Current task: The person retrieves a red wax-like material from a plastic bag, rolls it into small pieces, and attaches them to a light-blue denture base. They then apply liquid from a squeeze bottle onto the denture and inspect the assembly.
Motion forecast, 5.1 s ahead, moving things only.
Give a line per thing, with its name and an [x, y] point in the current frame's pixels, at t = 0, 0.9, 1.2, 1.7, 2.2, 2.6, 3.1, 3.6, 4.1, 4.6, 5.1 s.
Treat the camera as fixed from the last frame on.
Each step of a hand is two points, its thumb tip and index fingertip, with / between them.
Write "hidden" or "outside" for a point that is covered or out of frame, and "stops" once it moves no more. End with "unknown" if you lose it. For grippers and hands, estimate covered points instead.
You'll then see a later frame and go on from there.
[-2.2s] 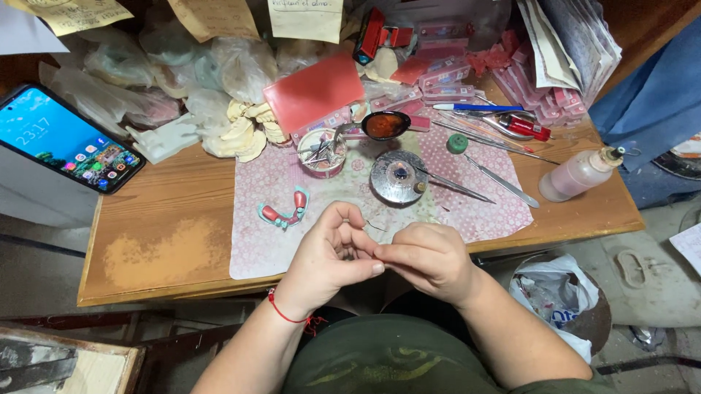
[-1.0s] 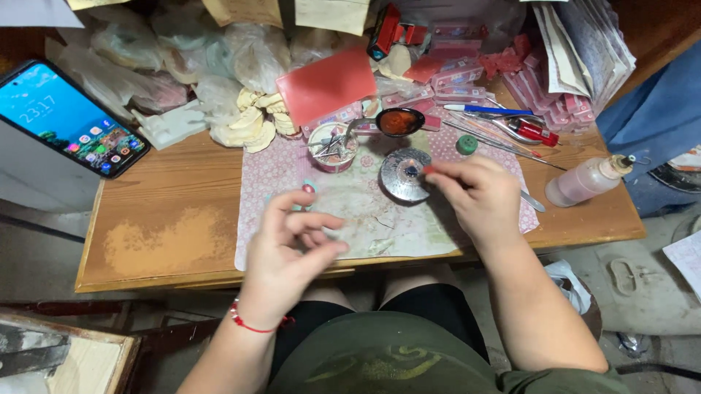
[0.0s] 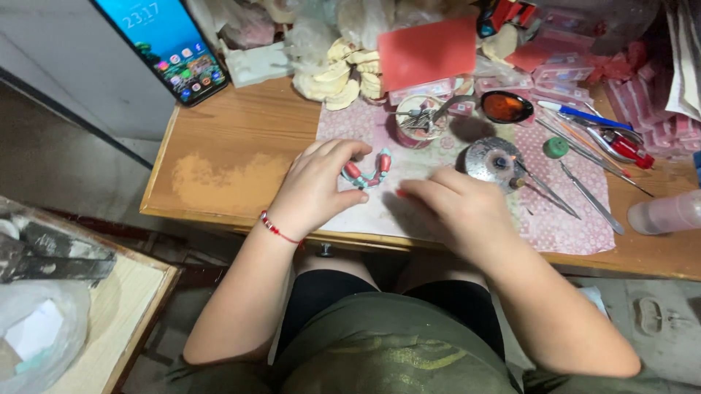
light-blue denture model with red wax: [367, 174] [349, 176] [349, 173] [351, 173] [352, 173] [352, 175] [378, 192] [403, 173] [408, 176] [377, 140] [355, 130]
translucent squeeze bottle with pink liquid: [668, 213] [668, 213] [668, 213] [668, 213] [668, 213] [668, 213] [668, 213] [668, 213] [668, 213] [664, 213] [537, 203]
left hand: [363, 198]/[368, 150] [352, 186]/[366, 133] [353, 184]/[366, 129] [355, 185]/[366, 125] [356, 185]/[365, 125] [354, 186]/[367, 124] [360, 201]/[376, 124] [386, 197]/[372, 134] [398, 198]/[375, 145] [362, 165]/[336, 105] [344, 153]/[329, 102]
right hand: [410, 192]/[405, 188] [379, 183]/[384, 180] [380, 184]/[384, 181] [378, 186]/[382, 182] [377, 184]/[383, 182] [380, 193]/[376, 168] [396, 213]/[406, 147] [413, 186]/[408, 152] [423, 205]/[447, 146] [647, 213]/outside [508, 222]/[565, 188]

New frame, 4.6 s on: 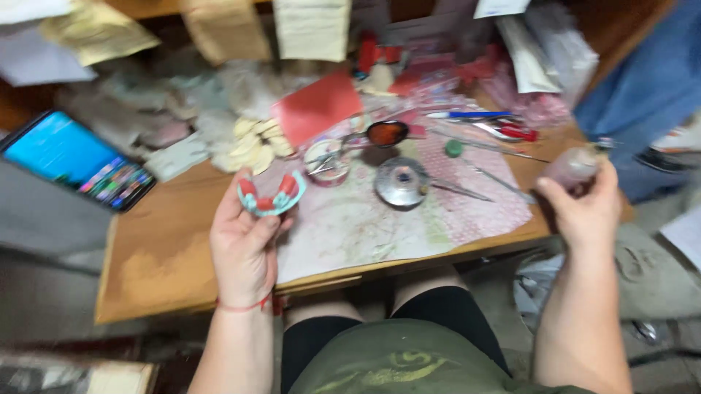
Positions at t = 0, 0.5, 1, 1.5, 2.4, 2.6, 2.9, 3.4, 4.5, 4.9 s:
translucent squeeze bottle with pink liquid: [572, 172] [455, 199] [325, 212] [326, 212] [331, 208] [327, 212] [334, 208] [310, 226] [306, 231] [315, 223]
left hand: [278, 218]/[246, 174] [259, 213]/[241, 173] [260, 211]/[246, 173] [260, 210]/[250, 173] [260, 209]/[248, 172] [262, 210]/[249, 174] [268, 213]/[245, 181] [277, 209]/[238, 188] [287, 205]/[239, 191] [287, 208]/[241, 193]
right hand: [547, 178]/[589, 161] [425, 225]/[459, 182] [299, 242]/[312, 188] [299, 240]/[310, 188] [309, 241]/[320, 184] [306, 247]/[314, 192] [309, 240]/[321, 189] [282, 253]/[291, 202] [272, 266]/[284, 208] [285, 254]/[295, 202]

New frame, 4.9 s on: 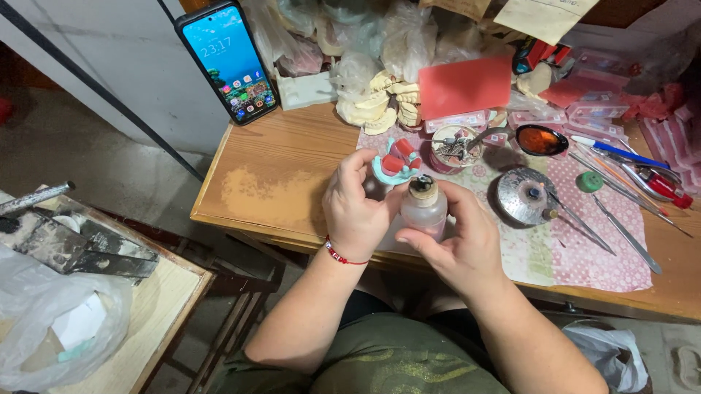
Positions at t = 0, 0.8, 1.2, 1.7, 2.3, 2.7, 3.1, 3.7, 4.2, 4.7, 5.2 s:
light-blue denture model with red wax: [396, 163] [394, 163] [391, 161] [388, 166] [388, 165] [372, 164] [348, 165] [209, 182] [127, 214] [240, 168] [283, 169]
translucent squeeze bottle with pink liquid: [423, 209] [422, 203] [434, 203] [437, 197] [415, 211] [555, 229] outside hidden hidden hidden hidden
left hand: [404, 183]/[373, 153] [403, 184]/[372, 158] [411, 183]/[367, 153] [403, 190]/[364, 145] [398, 184]/[361, 144] [381, 187]/[349, 144] [355, 190]/[326, 148] [220, 204]/[178, 166] [149, 231]/[82, 198] [250, 196]/[234, 154] [283, 193]/[269, 162]
right hand: [397, 230]/[430, 183] [396, 235]/[426, 181] [416, 231]/[438, 181] [419, 221]/[442, 174] [389, 237]/[420, 180] [529, 244]/[569, 207] outside [425, 264]/[423, 227] [195, 248]/[203, 186] [312, 142]/[307, 145] [313, 147]/[307, 144]

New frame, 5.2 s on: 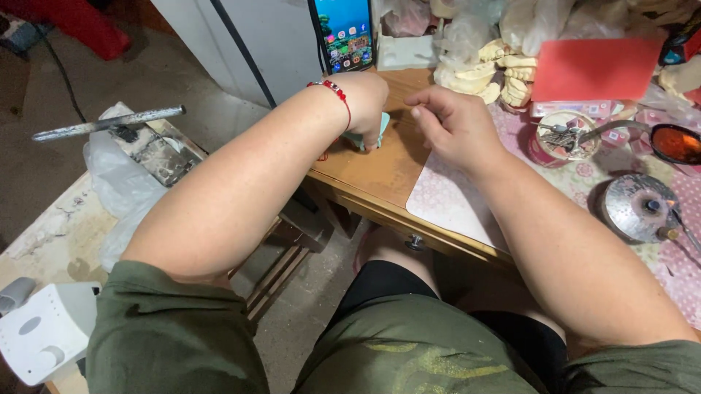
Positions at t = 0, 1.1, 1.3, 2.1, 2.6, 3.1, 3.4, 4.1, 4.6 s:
left hand: [372, 154]/[362, 121] [334, 141]/[367, 140] [336, 141]/[368, 140] [339, 140]/[366, 141] [327, 149]/[359, 135] [336, 138]/[364, 146] [339, 137]/[364, 147] [335, 144]/[357, 136] [400, 229]/[409, 208]
right hand: [415, 111]/[408, 107] [412, 129]/[384, 130] [412, 130]/[386, 131] [410, 133]/[383, 132] [413, 135]/[381, 131] [413, 133]/[384, 136] [413, 135]/[384, 137] [415, 127]/[382, 123] [425, 114]/[398, 97]

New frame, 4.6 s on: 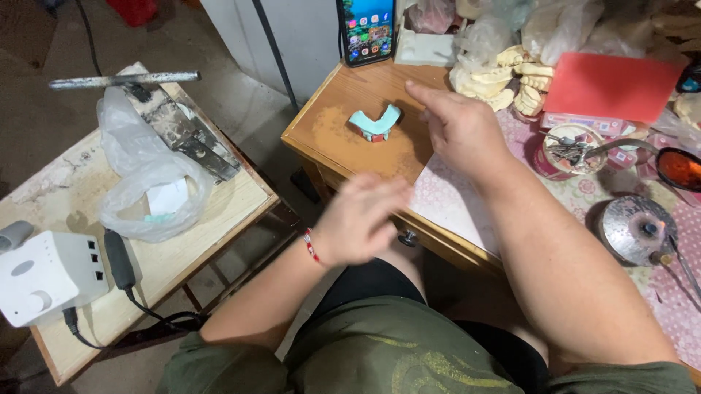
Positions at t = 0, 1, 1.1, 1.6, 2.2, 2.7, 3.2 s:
light-blue denture model with red wax: [376, 124] hidden hidden [380, 110] [390, 126] [385, 120] [397, 123]
left hand: [391, 218]/[403, 198] [392, 130]/[388, 121] [391, 129]/[389, 121] [390, 117]/[381, 99] [363, 106]/[381, 83] [358, 109]/[367, 77] [395, 156]/[374, 86]
right hand: [431, 109]/[407, 87] [439, 104]/[439, 84] [439, 104]/[439, 85] [439, 104]/[441, 85] [435, 102]/[417, 97] [417, 126]/[412, 106] [430, 118]/[422, 101]

